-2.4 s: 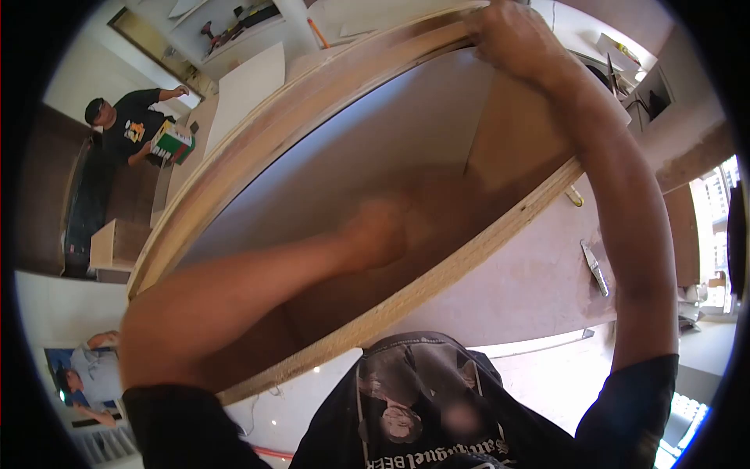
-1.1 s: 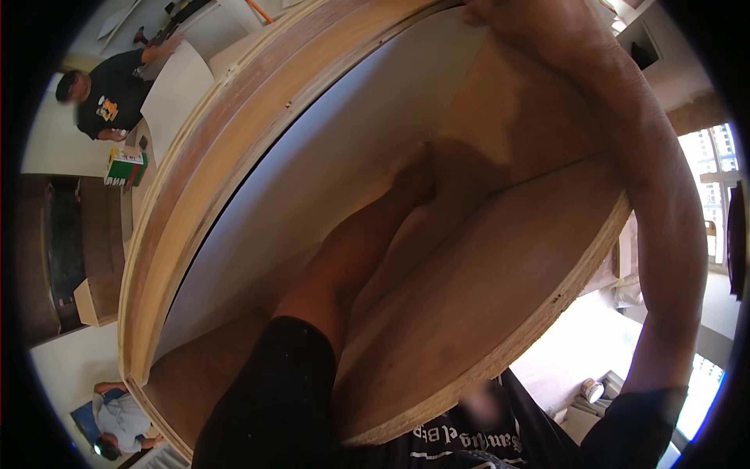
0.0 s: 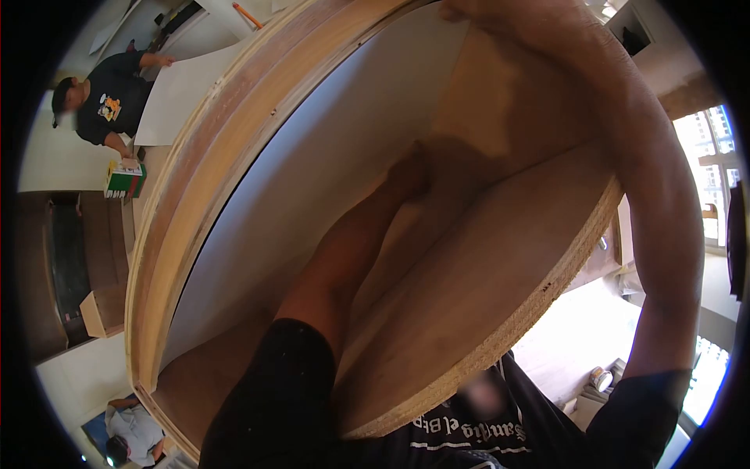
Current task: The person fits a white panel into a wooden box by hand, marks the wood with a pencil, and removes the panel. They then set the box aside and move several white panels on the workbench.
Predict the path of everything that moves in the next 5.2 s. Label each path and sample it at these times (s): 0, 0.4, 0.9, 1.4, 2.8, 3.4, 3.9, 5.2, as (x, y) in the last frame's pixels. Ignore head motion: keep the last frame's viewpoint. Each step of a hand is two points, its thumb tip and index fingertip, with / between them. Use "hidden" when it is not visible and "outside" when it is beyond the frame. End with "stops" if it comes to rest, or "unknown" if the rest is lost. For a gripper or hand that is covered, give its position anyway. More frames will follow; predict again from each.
open plywood box: (375, 223) (366, 219) (362, 241) (360, 239) (442, 148) (416, 162) (396, 180) (223, 409)
long white laminate panel: (316, 176) (299, 179) (322, 164) (315, 161) (343, 129) (334, 141) (340, 117) (275, 220)
short yellow pencil: hidden hidden hidden hidden (431, 119) (430, 125) hidden outside
left hand: (421, 173)/(417, 141) (414, 176)/(406, 143) (362, 237)/(334, 218) (311, 276)/(306, 279) (453, 143)/(446, 114) (448, 144)/(441, 120) (433, 184)/(428, 183) outside
right hand: (460, 1)/outside outside outside outside outside outside outside (453, 6)/outside

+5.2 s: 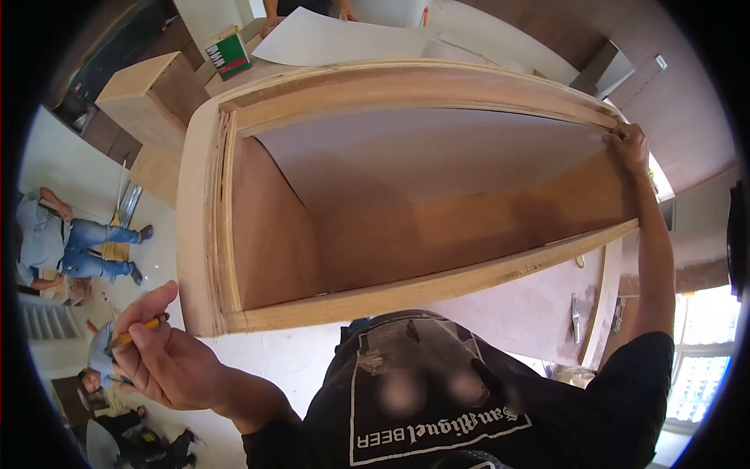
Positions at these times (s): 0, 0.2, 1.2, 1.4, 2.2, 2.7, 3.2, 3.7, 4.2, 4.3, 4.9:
open plywood box: (410, 199) (373, 202) (348, 219) (353, 210) (388, 188) (385, 188) (374, 192) (369, 204) (415, 191) (417, 191) (384, 204)
long white laminate panel: (428, 155) (420, 160) (408, 161) (414, 155) (434, 165) (434, 164) (431, 164) (418, 162) (419, 161) (420, 160) (408, 164)
short yellow pencil: (141, 331) (139, 319) (143, 310) (140, 313) (134, 322) (135, 322) (136, 321) (145, 323) (158, 307) (161, 307) (141, 333)
left hand: (129, 331)/(139, 302) (132, 324)/(137, 289) (132, 329)/(134, 290) (136, 329)/(133, 297) (136, 321)/(137, 302) (138, 322)/(139, 305) (137, 319)/(140, 302) (140, 332)/(145, 302) (139, 315)/(150, 287) (139, 315)/(152, 287) (136, 333)/(145, 298)

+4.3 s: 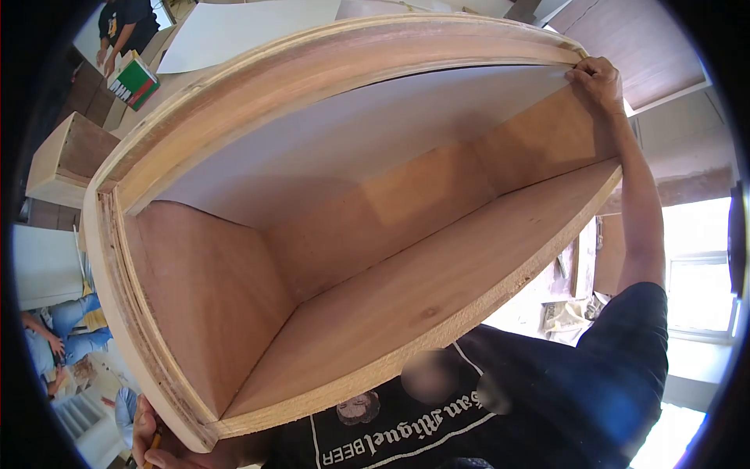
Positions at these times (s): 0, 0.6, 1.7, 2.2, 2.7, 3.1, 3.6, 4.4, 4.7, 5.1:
open plywood box: (357, 217) (322, 240) (292, 242) (291, 244) (339, 229) (347, 225) (385, 211) (420, 207) (314, 225) (298, 235)
short yellow pencil: (154, 447) (153, 460) (150, 463) (152, 463) (152, 452) (162, 445) (161, 450) (159, 458) (150, 447) (155, 466)
right hand: (572, 71)/(581, 69) (573, 70)/(579, 70) (575, 69)/(583, 68) (576, 70)/(582, 69) (573, 69)/(579, 67) (572, 71)/(580, 69) (583, 70)/(588, 59) (582, 77)/(591, 53) (584, 72)/(587, 50) (587, 73)/(590, 50)

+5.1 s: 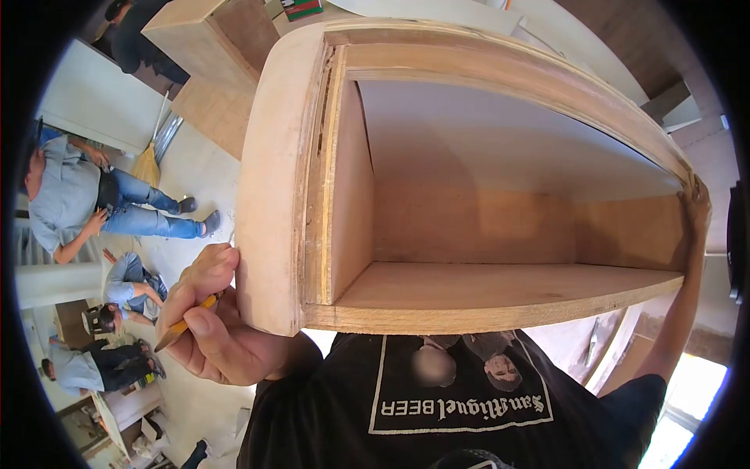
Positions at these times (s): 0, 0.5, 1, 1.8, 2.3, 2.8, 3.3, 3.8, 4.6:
open plywood box: (457, 193) (545, 215) (581, 209) (548, 203) (485, 201) (538, 208) (549, 200) (552, 201) (556, 201)
long white laminate panel: (492, 141) (512, 151) (520, 147) (512, 147) (491, 144) (507, 148) stops
short yellow pencil: (185, 324) (199, 336) (212, 325) (194, 316) (195, 320) (211, 321) (213, 313) (197, 315) (218, 309)
left hand: (184, 323)/(181, 284) (185, 327)/(191, 286) (195, 330)/(199, 283) (185, 323)/(193, 281) (187, 323)/(192, 284) (191, 326)/(204, 289) (192, 314)/(204, 275) (183, 314)/(197, 271) (204, 304)/(214, 277)
right hand: (687, 192)/(696, 174) (685, 195)/(696, 178) (685, 193)/(695, 176) (682, 193)/(696, 176) (685, 189)/(693, 174) (679, 184)/(686, 186) (676, 182)/(684, 189) (674, 183)/(680, 186) (662, 185)/(665, 188)

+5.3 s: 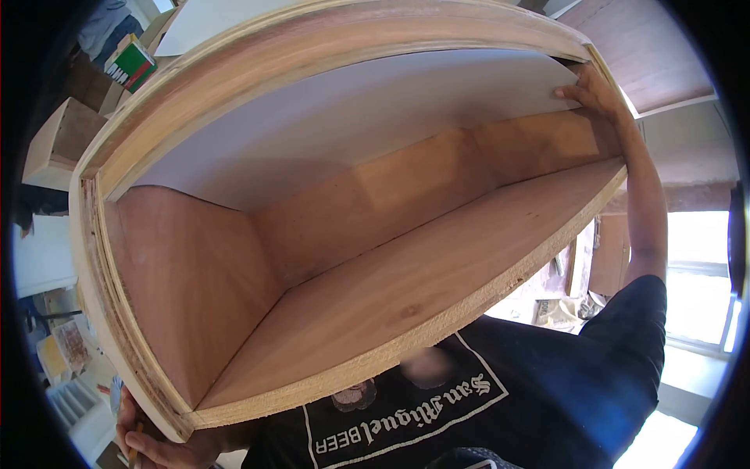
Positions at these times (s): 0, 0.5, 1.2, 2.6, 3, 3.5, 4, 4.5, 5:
open plywood box: (348, 199) (351, 199) (347, 198) (335, 183) (326, 188) (340, 194) (331, 191) (326, 190) (327, 204)
long white laminate panel: (354, 115) (359, 115) (357, 115) (356, 116) (347, 119) (347, 125) (330, 128) (326, 125) (332, 128)
left hand: (122, 443)/(123, 428) (123, 442)/(124, 427) (126, 442)/(118, 417) (124, 440)/(120, 422) (121, 432)/(116, 416) stops
right hand: (559, 91)/(562, 81) (558, 87)/(563, 76) (564, 93)/(565, 73) (584, 123)/(588, 110) (578, 117)/(588, 111) (548, 125)/(550, 107) (490, 111)/(495, 94) (487, 111)/(491, 94) (519, 103)/(524, 90)

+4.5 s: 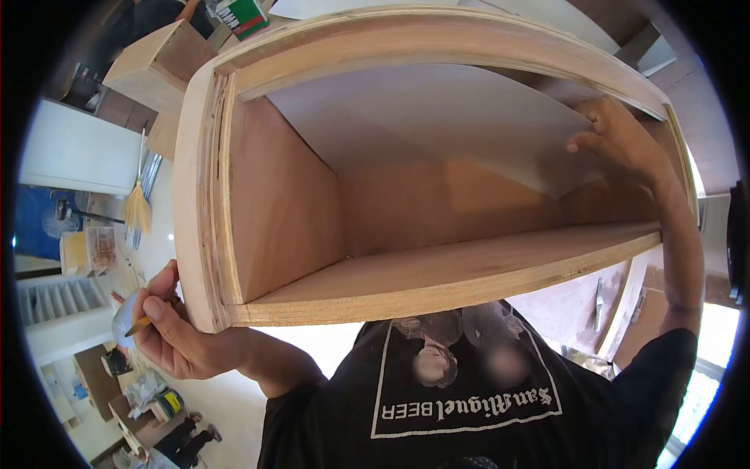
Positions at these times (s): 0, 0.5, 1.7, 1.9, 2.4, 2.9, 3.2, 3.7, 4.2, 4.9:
open plywood box: (416, 176) (412, 191) (416, 186) (421, 183) (438, 163) (451, 151) (489, 153) stops
long white laminate panel: (434, 117) (438, 121) (458, 131) (463, 133) (474, 131) (488, 126) stops
short yellow pencil: (144, 321) (150, 316) (145, 323) (144, 325) (143, 318) outside (581, 371) (581, 348) (542, 330) (563, 387)
left hand: (142, 309)/(145, 290) (142, 308)/(149, 286) (142, 309)/(150, 288) (143, 307)/(154, 291) (140, 310)/(147, 287) outside/(399, 455) (572, 371)/(601, 352) (581, 354)/(601, 326) (547, 338)/(556, 321) (561, 392)/(563, 388)
right hand: (576, 139)/(581, 126) (602, 140)/(608, 131) (623, 156)/(623, 123) (636, 151)/(636, 109) (648, 153)/(649, 116) (694, 270)/(709, 249) (635, 455)/(658, 435) outside (513, 386)/(513, 383) (523, 421)/(523, 422)

